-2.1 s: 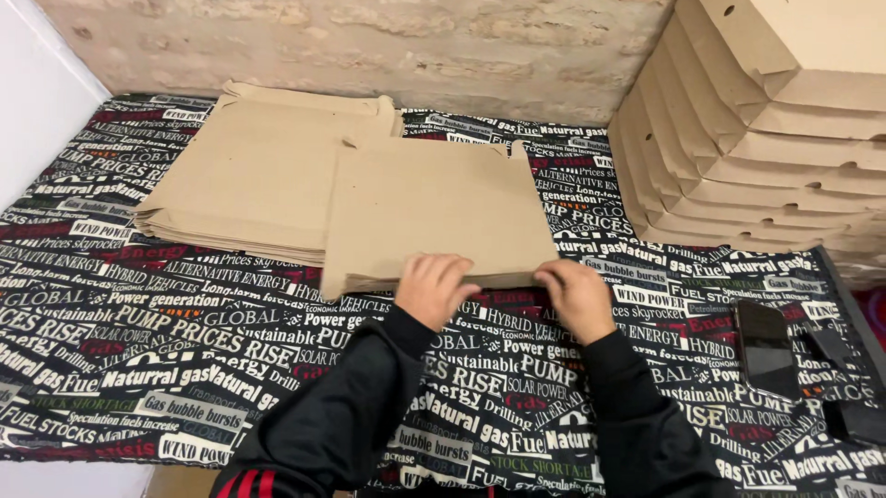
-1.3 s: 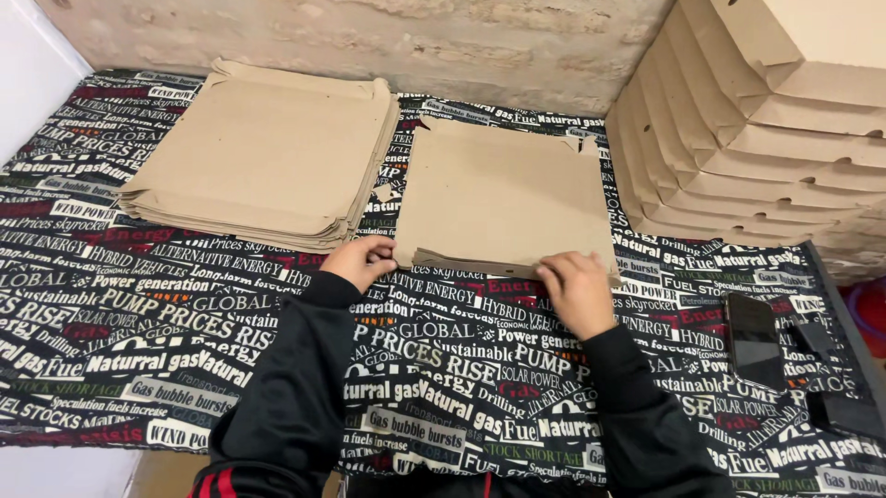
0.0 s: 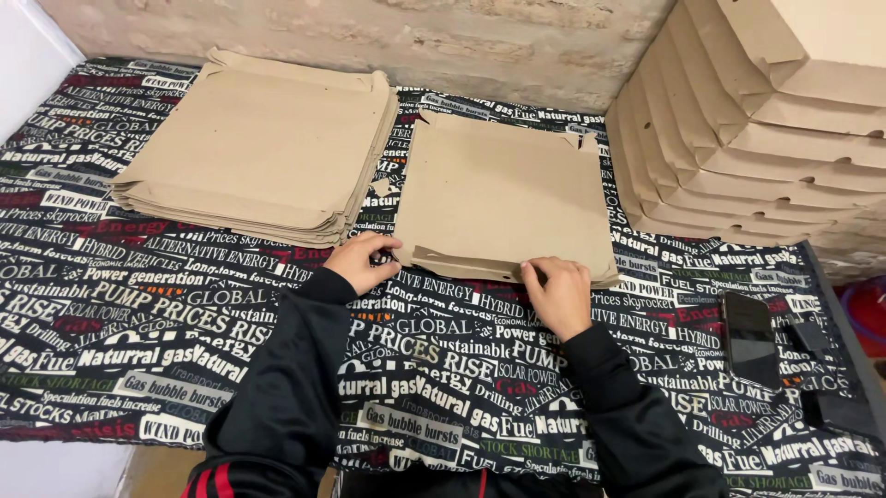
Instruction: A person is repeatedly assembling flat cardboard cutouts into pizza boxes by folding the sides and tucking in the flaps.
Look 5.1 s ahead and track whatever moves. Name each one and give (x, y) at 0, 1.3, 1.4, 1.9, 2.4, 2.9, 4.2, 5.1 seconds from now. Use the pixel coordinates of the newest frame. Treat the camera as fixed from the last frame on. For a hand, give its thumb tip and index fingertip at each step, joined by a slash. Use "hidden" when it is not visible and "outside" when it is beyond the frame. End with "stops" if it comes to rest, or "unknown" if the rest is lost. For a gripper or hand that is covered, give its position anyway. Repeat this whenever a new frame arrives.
left hand: (395, 268)/(396, 248) (394, 256)/(396, 251) (392, 254)/(394, 251) (397, 253)/(398, 250) (395, 252)/(398, 248) (396, 243)/(394, 248) (396, 238)/(392, 247) (417, 245)/(413, 242)

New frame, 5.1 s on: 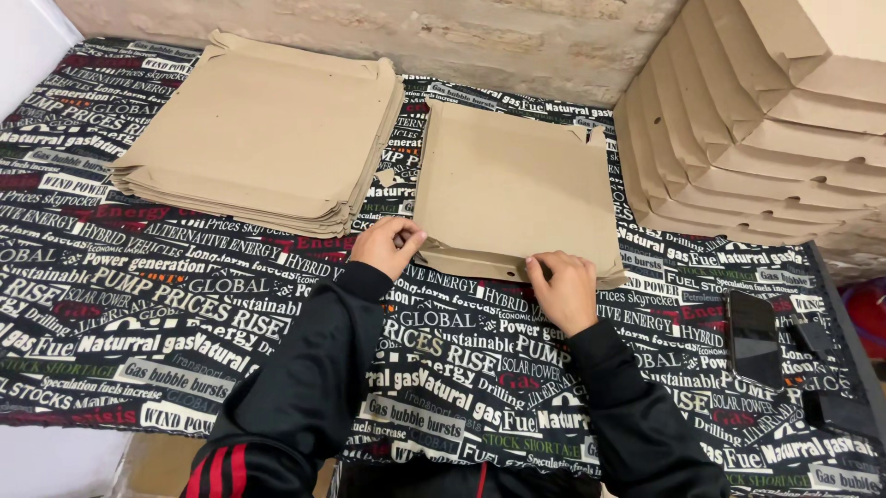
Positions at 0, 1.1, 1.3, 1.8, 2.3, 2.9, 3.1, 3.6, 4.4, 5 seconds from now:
brown cardboard pizza box cutout: (515, 185) (515, 188) (516, 186) (517, 184) (517, 185) (491, 210) (493, 199) (506, 205) (510, 189) (515, 188)
left hand: (421, 237)/(416, 234) (392, 240)/(399, 237) (392, 246)/(396, 242) (409, 248)/(410, 242) (417, 235)/(412, 234) (396, 229)/(401, 227) (424, 241)/(427, 240) (427, 228)/(430, 222) (380, 246)/(392, 234) (408, 252)/(410, 247)
right hand: (531, 269)/(530, 271) (494, 286)/(495, 278) (497, 273)/(500, 272) (498, 264)/(507, 268) (498, 266)/(504, 270) (509, 286)/(517, 290) (552, 268)/(554, 262) (493, 310)/(489, 301) (562, 280)/(568, 274) (515, 274)/(509, 266)

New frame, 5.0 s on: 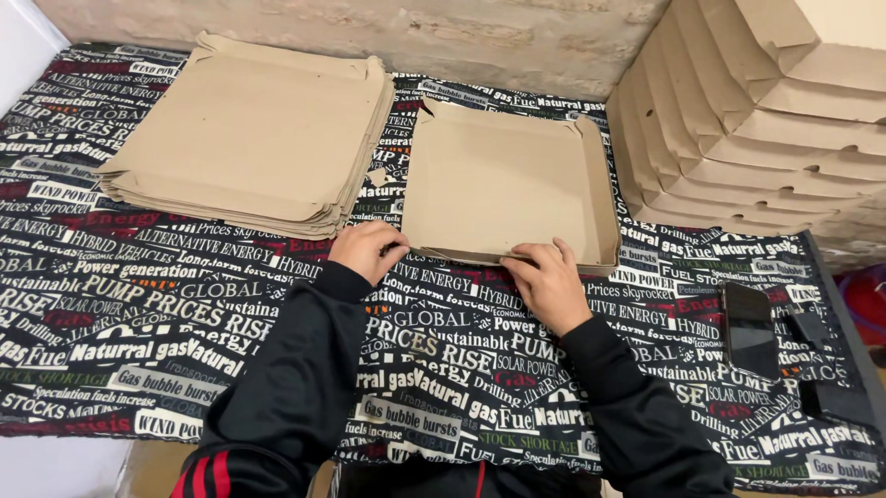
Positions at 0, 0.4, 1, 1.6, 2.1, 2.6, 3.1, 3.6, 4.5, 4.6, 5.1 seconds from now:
brown cardboard pizza box cutout: (508, 184) (515, 184) (518, 185) (492, 214) (507, 196) (504, 197) (511, 197) stops
left hand: (403, 251)/(404, 247) (420, 248)/(419, 246) (410, 230)/(409, 225) (393, 234)/(409, 231) (453, 272)/(469, 251) (378, 213)/(383, 206) (406, 273)/(405, 255) (407, 269)/(404, 256) (438, 261)/(428, 244) (442, 261)/(431, 243) (406, 276)/(399, 247)
right hand: (511, 270)/(504, 263) (510, 264)/(501, 259) (505, 268)/(502, 251) (531, 298)/(524, 294) (501, 301)/(499, 278) (573, 290)/(567, 291) (492, 296)/(487, 278) (482, 301)/(477, 275) (482, 299)/(475, 266) (482, 299)/(475, 265) (481, 300)/(473, 283)

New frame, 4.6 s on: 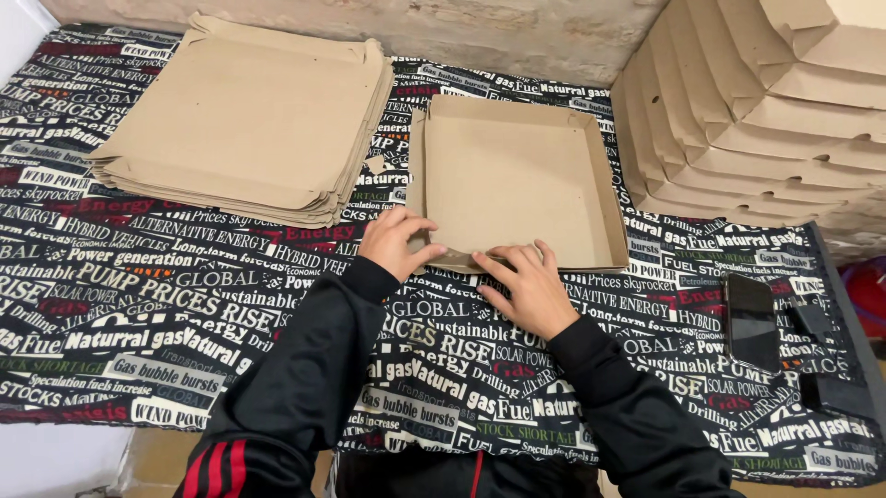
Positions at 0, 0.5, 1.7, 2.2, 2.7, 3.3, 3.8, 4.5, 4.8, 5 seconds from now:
brown cardboard pizza box cutout: (516, 184) (517, 185) (518, 185) (522, 185) (520, 184) (521, 184) (494, 200) (518, 174) stops
left hand: (442, 251)/(432, 233) (405, 266)/(399, 236) (432, 262)/(411, 241) (432, 257)/(423, 246) (442, 260)/(427, 246) (414, 232)/(424, 218) (403, 219)/(403, 218) (420, 228)/(419, 221) (414, 234)/(413, 231) (409, 236)/(407, 233)
right hand: (483, 290)/(476, 256) (482, 291)/(474, 273) (482, 291)/(473, 267) (482, 290)/(473, 267) (481, 291)/(472, 267) (482, 281)/(479, 251) (521, 289)/(511, 290) (543, 260)/(538, 257) (543, 256)/(535, 238) (502, 269)/(493, 251)

